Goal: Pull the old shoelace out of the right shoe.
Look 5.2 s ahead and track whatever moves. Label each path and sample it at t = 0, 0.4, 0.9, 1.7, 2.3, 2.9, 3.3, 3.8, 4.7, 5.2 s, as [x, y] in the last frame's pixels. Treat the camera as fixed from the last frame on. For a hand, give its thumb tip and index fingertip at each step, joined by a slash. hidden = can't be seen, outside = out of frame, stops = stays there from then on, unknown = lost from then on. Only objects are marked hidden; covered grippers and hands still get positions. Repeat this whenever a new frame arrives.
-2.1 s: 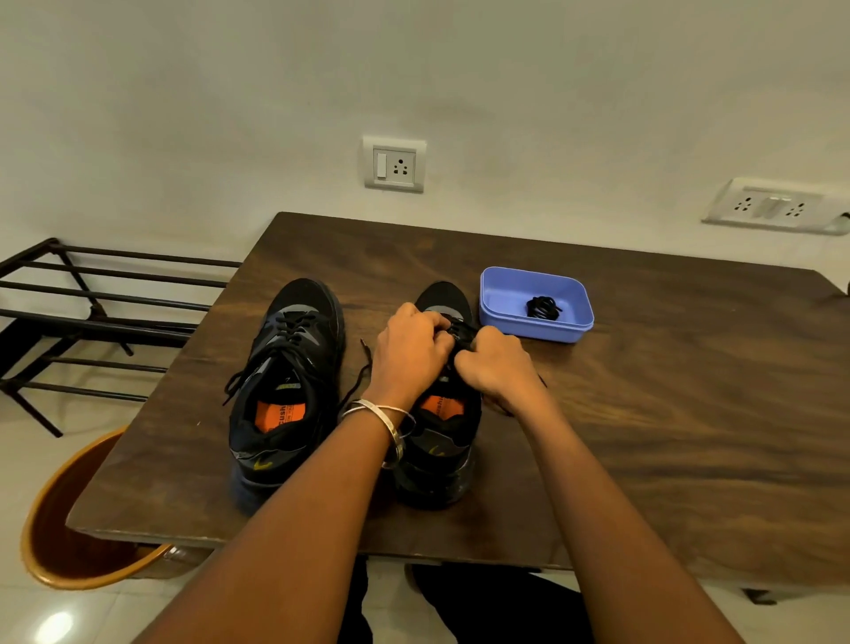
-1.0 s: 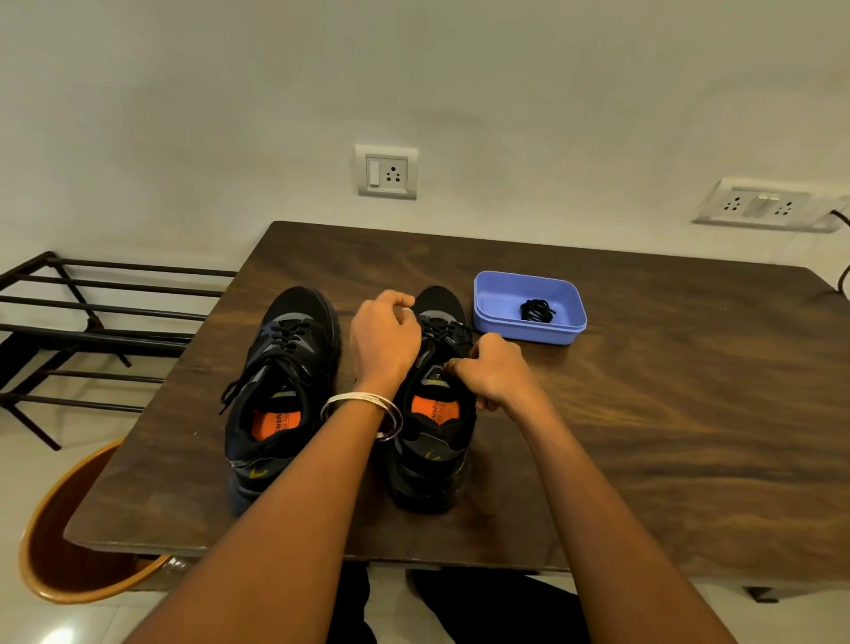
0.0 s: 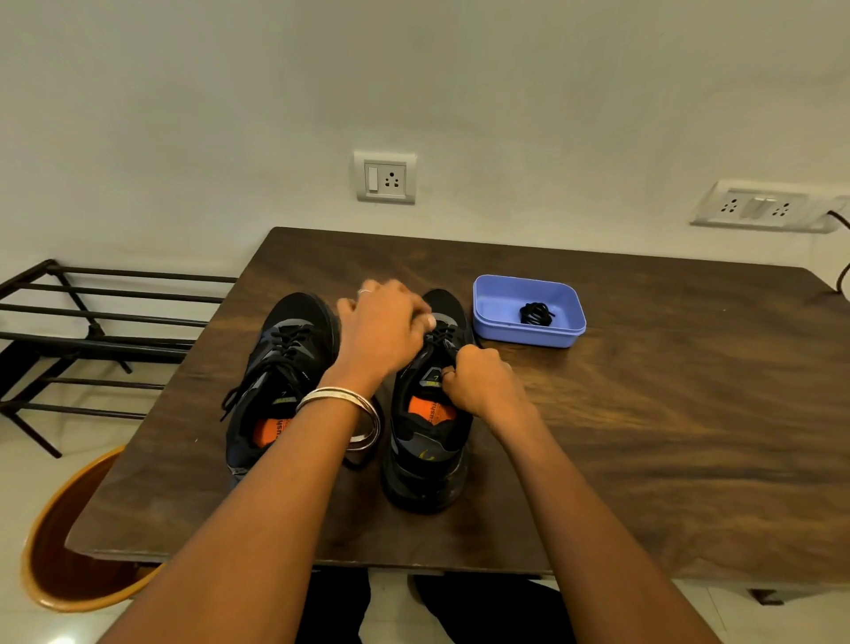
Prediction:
black shoelace: [441, 335] [428, 328] [444, 345] [423, 330] [437, 339] [423, 336] [428, 343] [430, 343] [443, 341] [427, 343]
left hand: [428, 310]/[429, 305] [386, 295]/[407, 297] [437, 338]/[440, 337] [399, 251]/[414, 255] [416, 334]/[423, 351] [402, 319]/[388, 315] [419, 373]/[405, 367] [426, 364]/[410, 368] [429, 377]/[411, 377] [428, 375]/[410, 379]
right hand: [449, 367]/[458, 370] [448, 368]/[455, 375] [446, 367]/[455, 368] [447, 372]/[452, 378] [447, 370]/[454, 375] [440, 362]/[453, 350] [444, 356]/[439, 335] [447, 338]/[446, 332] [486, 319]/[472, 324] [441, 350]/[434, 347]

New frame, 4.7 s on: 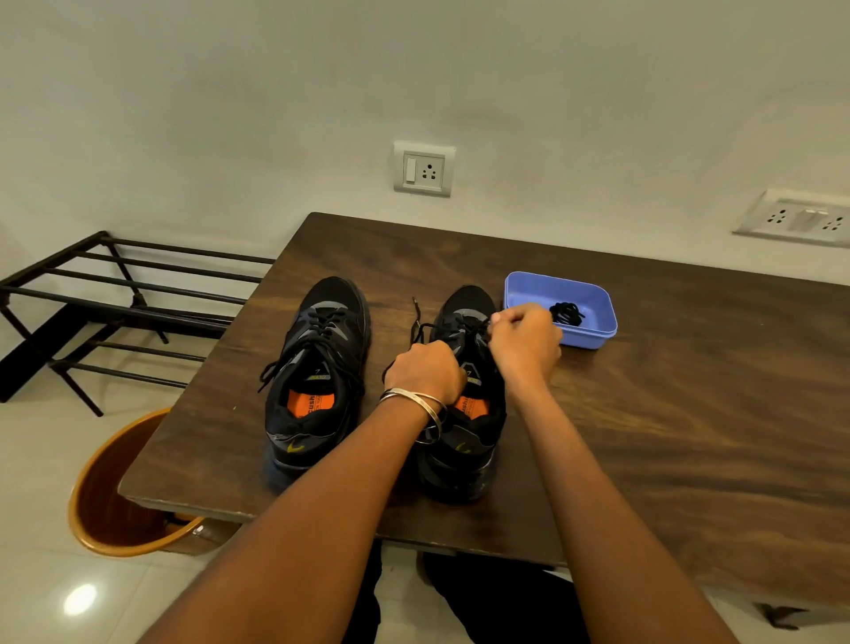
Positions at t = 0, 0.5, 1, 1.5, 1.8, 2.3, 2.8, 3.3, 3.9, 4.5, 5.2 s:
black shoelace: [473, 332] [457, 334] [474, 333] [469, 333] [464, 335] [493, 335] [464, 337] [509, 363] [482, 341] stops
left hand: [456, 367]/[439, 365] [456, 364]/[437, 367] [456, 364]/[437, 365] [456, 366]/[439, 364] [456, 364]/[436, 361] [455, 365]/[439, 363] [455, 363]/[440, 364] [461, 366]/[439, 361] [471, 321]/[476, 320] [479, 319]/[478, 317] [471, 321]/[467, 324]
right hand: [517, 314]/[503, 317] [471, 341]/[464, 337] [509, 320]/[502, 323] [489, 320]/[491, 288] [479, 340]/[472, 337] [544, 321]/[548, 307] [481, 329]/[479, 330] [551, 345]/[558, 347] [479, 360]/[497, 358] [486, 360]/[502, 368] [480, 361]/[492, 363]

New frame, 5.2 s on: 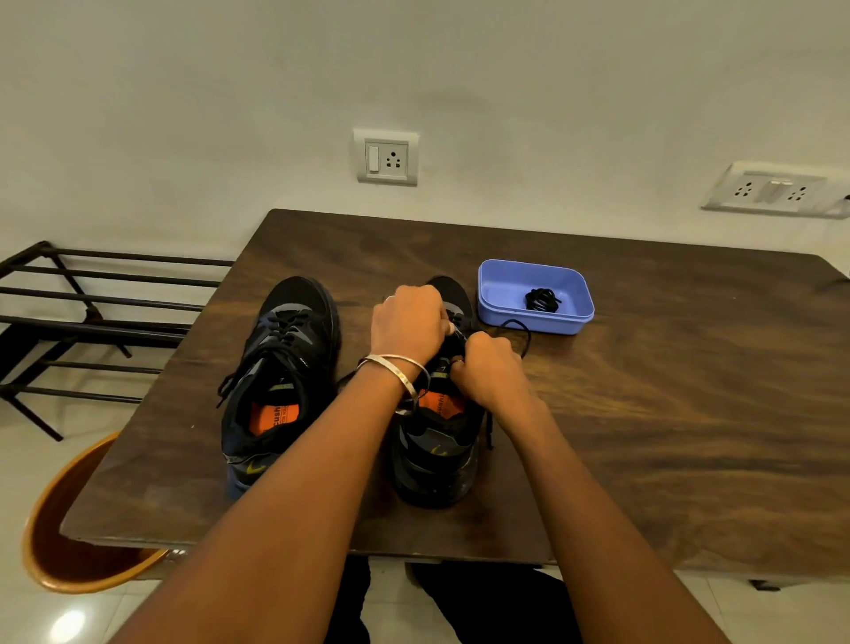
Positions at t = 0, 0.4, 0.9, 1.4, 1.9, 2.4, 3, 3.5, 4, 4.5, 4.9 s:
black shoelace: [456, 332] [436, 313] [452, 332] [434, 293] [453, 324] [438, 299] [441, 328] [411, 318] [439, 327] [435, 332] [429, 326]
left hand: [444, 316]/[439, 319] [391, 270]/[409, 273] [444, 322]/[446, 323] [397, 240]/[417, 239] [441, 314]/[443, 313] [405, 264]/[426, 263] [420, 319]/[426, 325] [389, 326]/[395, 337] [441, 371]/[423, 342] [432, 351]/[410, 341] [426, 352]/[416, 348]
right hand: [455, 357]/[467, 359] [456, 361]/[463, 362] [451, 360]/[462, 356] [450, 366]/[456, 367] [451, 359]/[458, 358] [450, 365]/[456, 363] [451, 362]/[461, 367] [453, 362]/[462, 362] [448, 343]/[437, 319] [436, 349]/[432, 339] [438, 336]/[441, 328]

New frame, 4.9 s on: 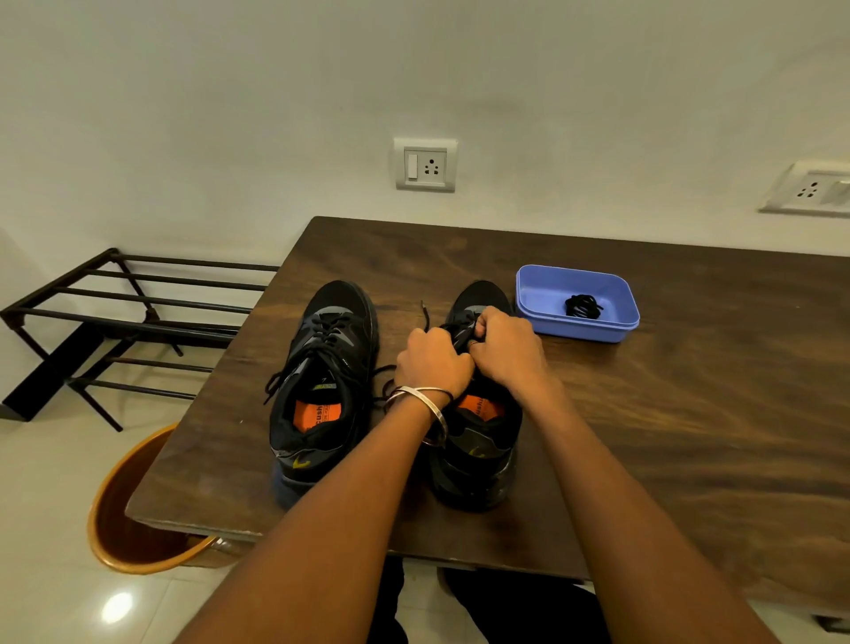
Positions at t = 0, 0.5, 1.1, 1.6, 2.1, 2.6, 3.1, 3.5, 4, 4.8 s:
black shoelace: [466, 329] [490, 328] [485, 317] [482, 325] [472, 325] [502, 326] [471, 323] [545, 324] [545, 354] [598, 352]
left hand: [463, 355]/[452, 351] [462, 353]/[450, 357] [463, 353]/[445, 356] [468, 355]/[449, 354] [469, 354]/[448, 354] [470, 356]/[450, 358] [468, 355]/[448, 356] [464, 355]/[449, 360] [481, 324]/[453, 335] [494, 318]/[489, 316]
right hand: [475, 339]/[478, 331] [525, 328]/[525, 321] [522, 294]/[520, 301] [502, 302]/[500, 292] [501, 315]/[498, 327] [572, 293]/[592, 276] [498, 312]/[493, 323] [683, 302]/[683, 305] [584, 318]/[601, 320] [501, 356]/[519, 351]

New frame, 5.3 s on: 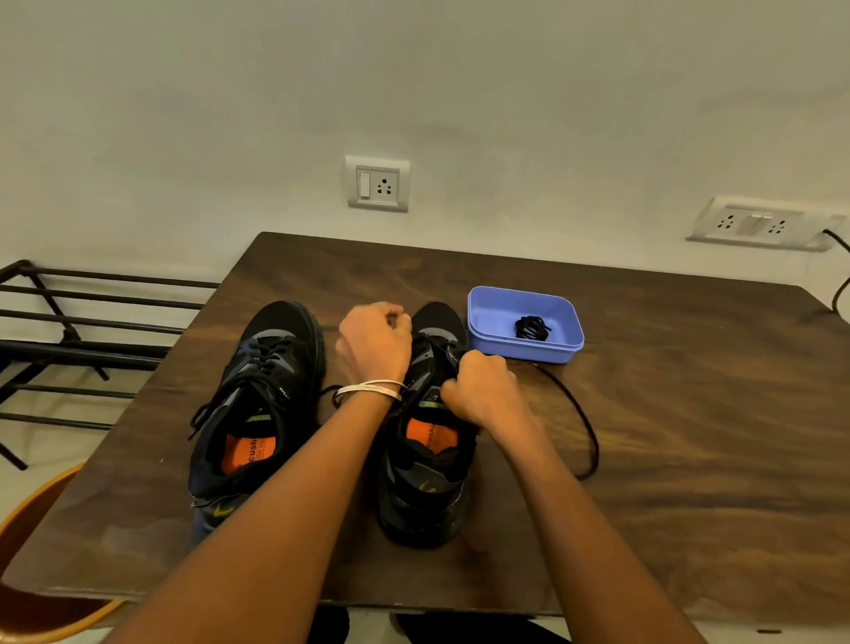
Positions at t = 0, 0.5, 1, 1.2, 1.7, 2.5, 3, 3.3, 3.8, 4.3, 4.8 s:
black shoelace: [445, 348] [446, 354] [429, 346] [442, 349] [438, 346] [448, 352] [429, 320] [441, 348] [434, 346] [431, 344] [442, 349]
left hand: [408, 311]/[413, 311] [431, 339]/[426, 341] [387, 297]/[381, 282] [428, 324]/[428, 317] [413, 310]/[418, 313] [429, 335]/[431, 340] [394, 257]/[406, 254] [429, 330]/[435, 326] [406, 318]/[423, 324] [426, 313]/[428, 322] [429, 325]/[420, 329]
right hand: [450, 383]/[465, 383] [447, 383]/[459, 383] [445, 383]/[456, 387] [441, 382]/[452, 386] [441, 383]/[450, 384] [436, 392]/[451, 398] [436, 387]/[446, 392] [433, 386]/[449, 383] stops

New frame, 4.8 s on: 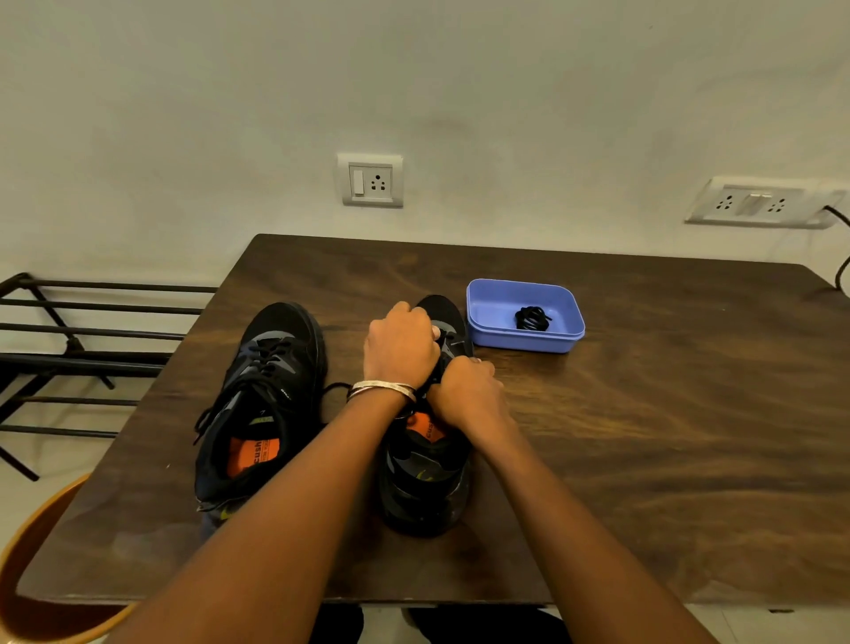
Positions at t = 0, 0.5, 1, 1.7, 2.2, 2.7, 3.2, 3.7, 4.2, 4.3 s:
black shoelace: [442, 343] [403, 333] [429, 341] [411, 345] [432, 336] [438, 334] [419, 342] [452, 336] [417, 340] [417, 339]
left hand: [428, 319]/[420, 324] [365, 320]/[365, 338] [432, 382]/[420, 364] [412, 363]/[397, 365] [422, 366]/[404, 366] [419, 366]/[403, 371] [403, 362]/[405, 370] [421, 369]/[409, 376] [405, 363]/[409, 372] [406, 364]/[407, 374]
right hand: [433, 382]/[451, 378] [433, 383]/[448, 379] [439, 345]/[427, 338] [423, 356]/[421, 360] [457, 331]/[450, 321] [476, 331]/[460, 323] [439, 344]/[436, 338] [536, 318]/[531, 318] [441, 340]/[427, 319] [441, 340]/[425, 330]

